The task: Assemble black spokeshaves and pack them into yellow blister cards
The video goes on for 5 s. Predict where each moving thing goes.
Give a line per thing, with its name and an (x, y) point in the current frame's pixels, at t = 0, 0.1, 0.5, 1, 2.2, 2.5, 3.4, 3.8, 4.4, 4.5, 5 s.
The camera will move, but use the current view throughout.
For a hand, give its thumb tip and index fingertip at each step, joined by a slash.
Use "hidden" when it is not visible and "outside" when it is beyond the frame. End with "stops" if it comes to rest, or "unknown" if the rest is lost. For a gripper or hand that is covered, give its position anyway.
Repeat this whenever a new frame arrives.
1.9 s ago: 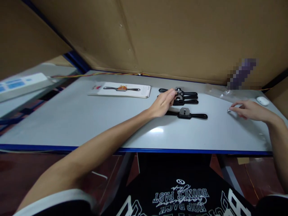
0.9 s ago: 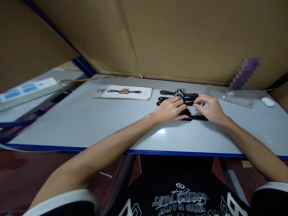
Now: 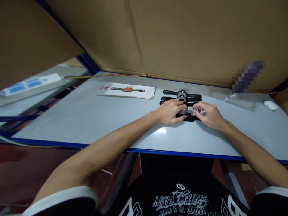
small silver screw: (194, 111) (195, 110) (193, 112) (188, 115) (188, 115) (189, 115) (189, 115) (188, 115) hidden hidden hidden
right hand: (195, 111)/(192, 112) (195, 111)/(193, 112) (194, 114)/(192, 115) (190, 116)/(187, 117) (191, 115)/(188, 116) (192, 115)/(192, 117) (188, 116)/(186, 115) (191, 115)/(191, 118) (191, 119)/(185, 119) (191, 119)/(185, 119) (193, 117)/(184, 115)

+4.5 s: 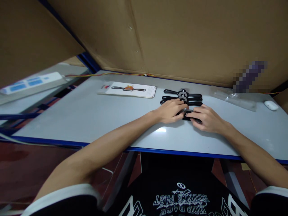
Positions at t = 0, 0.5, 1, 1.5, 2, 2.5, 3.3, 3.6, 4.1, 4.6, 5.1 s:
left hand: (183, 113)/(186, 112) (185, 118)/(187, 111) (185, 118)/(187, 111) (182, 114)/(187, 111) (183, 112)/(186, 111) (185, 115)/(187, 111) (185, 118)/(190, 109) stops
right hand: (192, 118)/(185, 118) (194, 116)/(185, 115) (196, 116)/(192, 118) (201, 112)/(193, 113) (194, 114)/(188, 113) (195, 113)/(188, 113) (193, 117)/(191, 119) (190, 117)/(189, 117) (192, 116)/(193, 119) (193, 118)/(186, 117) (192, 116)/(186, 113)

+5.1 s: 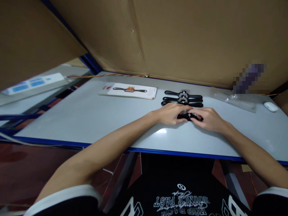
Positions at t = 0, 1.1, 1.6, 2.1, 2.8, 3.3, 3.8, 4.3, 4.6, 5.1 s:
left hand: (186, 120)/(191, 111) (186, 120)/(192, 111) (187, 120)/(189, 114) (188, 120)/(194, 111) (189, 121)/(193, 112) (188, 121)/(190, 114) (187, 120)/(190, 112) (187, 119)/(191, 112) (187, 119)/(190, 114) (186, 119)/(186, 116)
right hand: (193, 117)/(187, 114) (190, 115)/(194, 120) (195, 115)/(189, 115) (194, 116)/(185, 116) (191, 115)/(194, 117) (190, 115)/(191, 116) (189, 114)/(191, 119) (193, 116)/(186, 114) (193, 116)/(186, 116) (190, 116)/(187, 116)

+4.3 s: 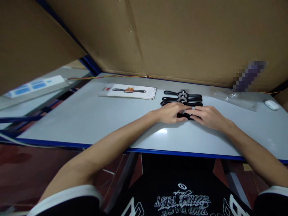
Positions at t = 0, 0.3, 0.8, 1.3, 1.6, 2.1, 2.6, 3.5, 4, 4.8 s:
black spokeshave: (188, 116) (189, 116) (189, 116) (187, 115) (185, 113) (183, 108) (182, 107) (182, 108) (183, 108) (191, 118)
clear plastic blister shell: (234, 98) (234, 98) (234, 98) (234, 98) (234, 98) (234, 98) (234, 98) (234, 98) (232, 99) (187, 111)
left hand: (186, 119)/(191, 112) (187, 119)/(190, 114) (186, 118)/(186, 116) (184, 118)/(185, 114) (183, 117)/(183, 112) (178, 112)/(176, 102) (168, 93)/(166, 92) (160, 88)/(159, 90) (177, 111)/(175, 110) (181, 119)/(183, 115)
right hand: (192, 115)/(186, 113) (192, 115)/(186, 115) (190, 116)/(187, 115) (188, 116)/(190, 116) (189, 114)/(186, 114) (195, 113)/(202, 115) (196, 109)/(202, 112) (213, 97)/(207, 100) (226, 97)/(229, 94) (190, 116)/(189, 105)

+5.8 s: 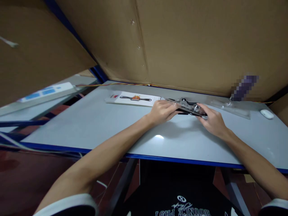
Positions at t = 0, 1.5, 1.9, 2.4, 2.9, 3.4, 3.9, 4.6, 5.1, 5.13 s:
black spokeshave: (191, 109) (195, 114) (194, 115) (195, 115) (195, 115) (195, 115) (192, 119) (187, 118) (185, 119) (185, 119)
clear plastic blister shell: (189, 107) (192, 116) (193, 117) (193, 118) (193, 118) (193, 118) (192, 121) (188, 122) (186, 124) (186, 124)
yellow and white backing card: (135, 98) (135, 96) (147, 108) (148, 110) (145, 110) (145, 111) (151, 114) (153, 113) (154, 111) (155, 111)
left hand: (179, 111)/(178, 108) (159, 88)/(158, 87) (174, 103)/(174, 99) (173, 105)/(173, 101) (167, 103)/(168, 106) (167, 105)/(168, 106) (179, 108)/(175, 111) (184, 110)/(176, 113) (183, 111)/(177, 110) (184, 112)/(179, 111)
right hand: (198, 116)/(195, 105) (200, 117)/(198, 112) (197, 115)/(199, 113) (199, 111)/(202, 115) (200, 109)/(202, 116) (200, 110)/(202, 116) (197, 113)/(198, 116) (196, 122)/(197, 120) (193, 123)/(189, 121) (192, 123)/(188, 122)

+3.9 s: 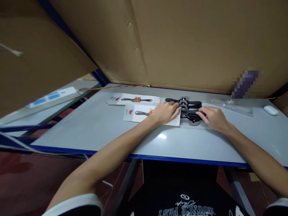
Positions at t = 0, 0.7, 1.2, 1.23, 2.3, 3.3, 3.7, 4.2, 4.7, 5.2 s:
black spokeshave: (193, 118) (187, 117) (185, 119) (185, 119) hidden (185, 92) stops
clear plastic blister shell: (193, 120) (189, 121) (187, 123) (187, 123) hidden (185, 93) stops
yellow and white backing card: (152, 114) (154, 114) (154, 111) (155, 111) (174, 110) (184, 93) stops
black spokeshave: (183, 110) (183, 110) (183, 110) (183, 110) (183, 110) (183, 110) (183, 110) (182, 110) (193, 120) (195, 112)
clear plastic blister shell: (231, 105) (231, 105) (231, 105) (231, 105) (231, 105) (231, 105) (229, 105) (217, 101) (198, 115) (193, 110)
left hand: (180, 107)/(175, 110) (185, 109)/(177, 112) (183, 110)/(178, 109) (185, 111)/(179, 110) (157, 89)/(160, 97) (159, 95)/(159, 97) (163, 98)/(164, 98) (175, 114)/(176, 111) (184, 123)/(191, 121) (186, 114)/(185, 115)
right hand: (198, 112)/(199, 115) (197, 121)/(198, 119) (194, 122)/(189, 120) (193, 122)/(189, 121) (196, 113)/(194, 112) (219, 96)/(217, 98) (227, 104)/(229, 98) (217, 102)/(217, 93) (197, 120)/(197, 107) (202, 115)/(197, 104)

